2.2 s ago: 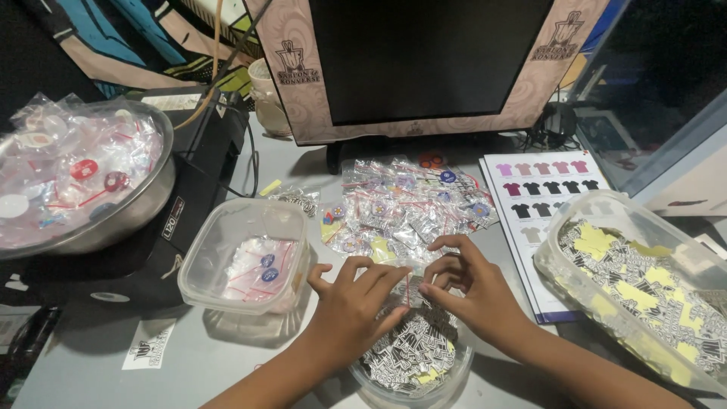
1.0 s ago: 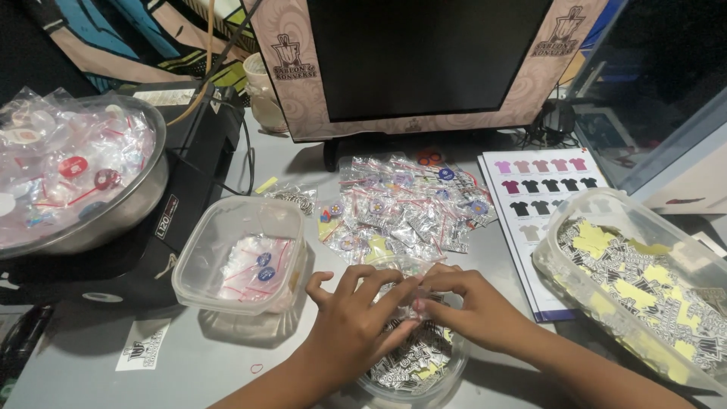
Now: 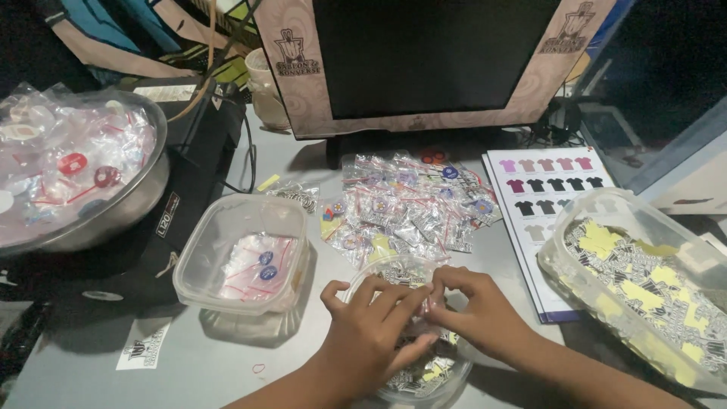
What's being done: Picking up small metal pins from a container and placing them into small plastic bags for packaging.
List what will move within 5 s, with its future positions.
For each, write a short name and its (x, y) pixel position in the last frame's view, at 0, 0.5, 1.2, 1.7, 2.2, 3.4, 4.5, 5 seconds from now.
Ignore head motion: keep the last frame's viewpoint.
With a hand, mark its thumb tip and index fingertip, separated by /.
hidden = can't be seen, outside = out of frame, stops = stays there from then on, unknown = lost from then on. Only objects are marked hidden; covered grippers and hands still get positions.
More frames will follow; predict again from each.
small clear zip bag with purple flower pin: (423, 309) (434, 316) (436, 310) (384, 273) (380, 280) (387, 282) (387, 282) (393, 289)
black-and-white logo sticker: hidden hidden hidden hidden hidden (432, 262) (416, 258) (424, 256)
left hand: (434, 331)/(424, 292) (438, 334)/(434, 297) (437, 322)/(440, 293) (405, 290)/(395, 247) (402, 291)/(400, 257) (404, 299)/(403, 259) (404, 295)/(394, 260) (414, 303)/(402, 263)
right hand: (429, 310)/(442, 313) (421, 317)/(415, 306) (415, 318)/(426, 314) (410, 326)/(407, 295) (421, 355)/(415, 322) (430, 258)/(434, 267) (415, 272)/(409, 253) (412, 271)/(415, 253)

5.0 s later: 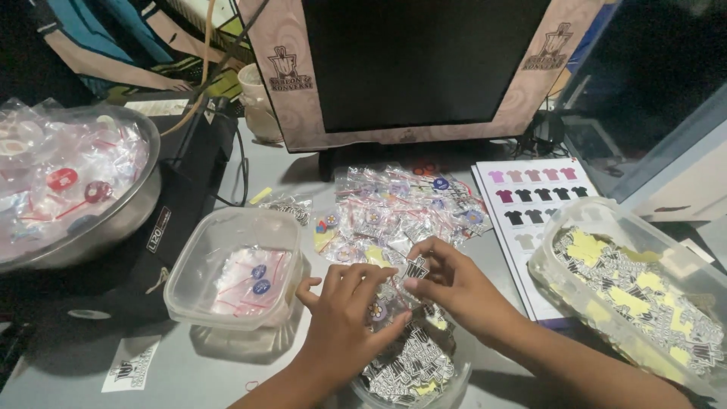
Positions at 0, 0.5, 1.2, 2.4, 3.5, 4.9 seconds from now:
small clear zip bag with purple flower pin: (387, 302) (390, 309) (397, 304) (400, 294) stops
black-and-white logo sticker: (417, 268) (411, 280) (409, 288) (400, 287) stops
left hand: (408, 316)/(395, 276) (411, 318)/(398, 276) (411, 320)/(402, 277) (390, 295)/(392, 265) (390, 292)/(383, 265) (384, 290)/(372, 271)
right hand: (406, 283)/(408, 266) (396, 297)/(392, 300) (392, 303)/(387, 295) (400, 288)/(422, 285) (408, 286)/(416, 289) (410, 297)/(418, 292)

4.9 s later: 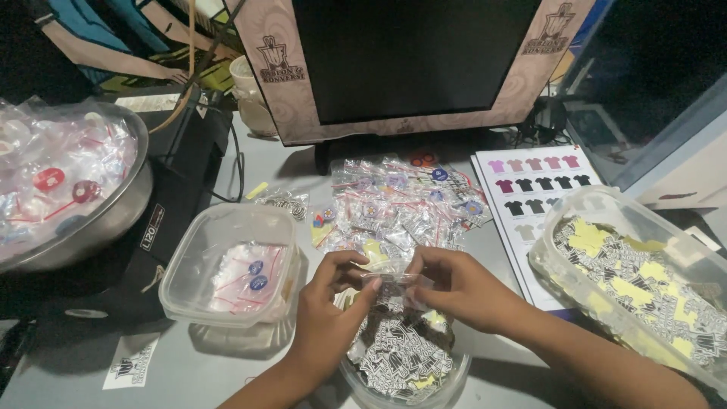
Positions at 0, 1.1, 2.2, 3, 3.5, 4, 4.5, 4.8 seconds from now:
small clear zip bag with purple flower pin: (390, 289) (386, 289) (368, 275) (374, 279) (384, 283) stops
black-and-white logo sticker: (392, 281) (394, 280) (407, 263) (402, 270) (399, 281) stops
left hand: (378, 285)/(366, 266) (405, 315)/(388, 254) (387, 289)/(377, 257) (385, 294)/(377, 257) (390, 295)/(386, 262) (389, 296)/(388, 262) stops
right hand: (405, 292)/(413, 287) (404, 280)/(398, 264) (417, 255)/(414, 259) (406, 277)/(404, 270) (408, 284)/(410, 288) (412, 286)/(414, 287) (401, 281)/(402, 282) (402, 284)/(399, 281)

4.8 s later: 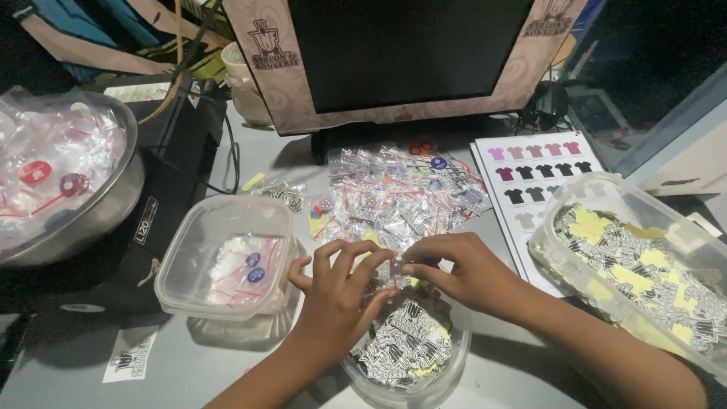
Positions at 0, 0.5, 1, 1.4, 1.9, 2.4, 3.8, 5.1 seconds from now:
left hand: (392, 290)/(389, 256) (394, 291)/(393, 256) (404, 305)/(392, 253) (386, 283)/(385, 256) (378, 275)/(379, 264) (372, 269)/(366, 251) (377, 278)/(368, 243) (382, 278)/(383, 256)
right hand: (401, 274)/(398, 271) (406, 268)/(402, 256) (395, 276)/(409, 275) (397, 278)/(428, 273) (394, 283)/(393, 282) (401, 272)/(402, 284) (402, 274)/(401, 274) (402, 278)/(411, 281)

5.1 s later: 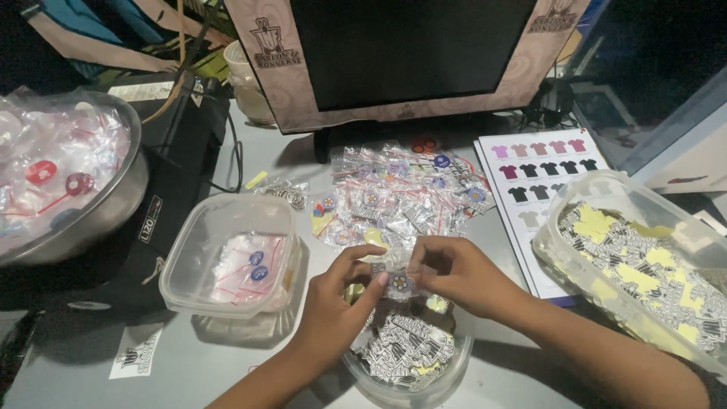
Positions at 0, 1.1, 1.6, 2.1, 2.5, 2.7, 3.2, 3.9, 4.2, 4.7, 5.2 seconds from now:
small clear zip bag with purple flower pin: (399, 279) (461, 194) hidden hidden hidden hidden hidden hidden hidden hidden hidden
small clear zip bag with red seal line: hidden hidden hidden hidden (229, 276) (212, 260) (219, 241) (405, 252) (408, 248) (400, 271) (406, 276)
left hand: (384, 278)/(385, 255) (362, 383)/(367, 365) unknown
right hand: (405, 277)/(414, 280) (462, 197)/(469, 166) (382, 216)/(385, 190) (208, 286)/(207, 278) (236, 276)/(230, 280) (200, 259)/(203, 261) (213, 220)/(205, 205) (428, 233)/(422, 238) (427, 251)/(432, 249) (419, 279)/(422, 279) (435, 281)/(435, 276)

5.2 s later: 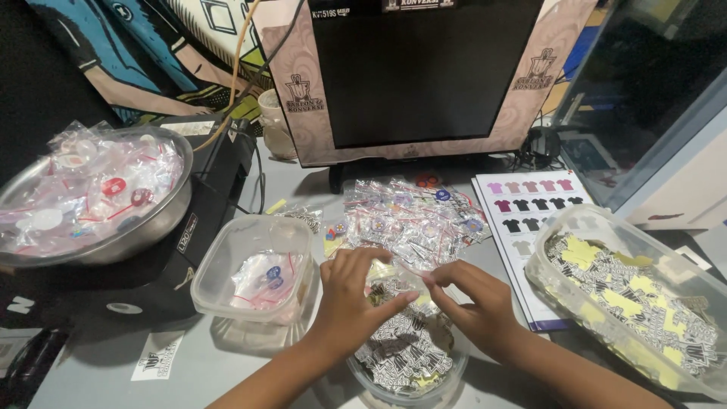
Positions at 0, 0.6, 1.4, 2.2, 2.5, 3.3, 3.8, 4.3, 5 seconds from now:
small clear zip bag with red seal line: (402, 284) (398, 285) (399, 296) (390, 286) (385, 279) (393, 285) (399, 290) (408, 294) (409, 297)
black-and-white logo sticker: hidden hidden hidden hidden hidden (411, 277) (410, 287) (415, 287) (415, 294)
left hand: (414, 296)/(393, 263) (421, 309)/(408, 264) (415, 310)/(405, 276) (410, 298)/(400, 272) (407, 293)/(396, 256) (412, 301)/(401, 266) (412, 304)/(408, 272) (423, 304)/(410, 274) (424, 302)/(415, 274)
right hand: (427, 289)/(427, 284) (416, 313)/(416, 290) (409, 309)/(402, 298) (430, 276)/(425, 275) (409, 341)/(420, 316) (419, 283)/(422, 279) (416, 288)/(422, 286) (418, 289)/(426, 288) (417, 297)/(424, 295)

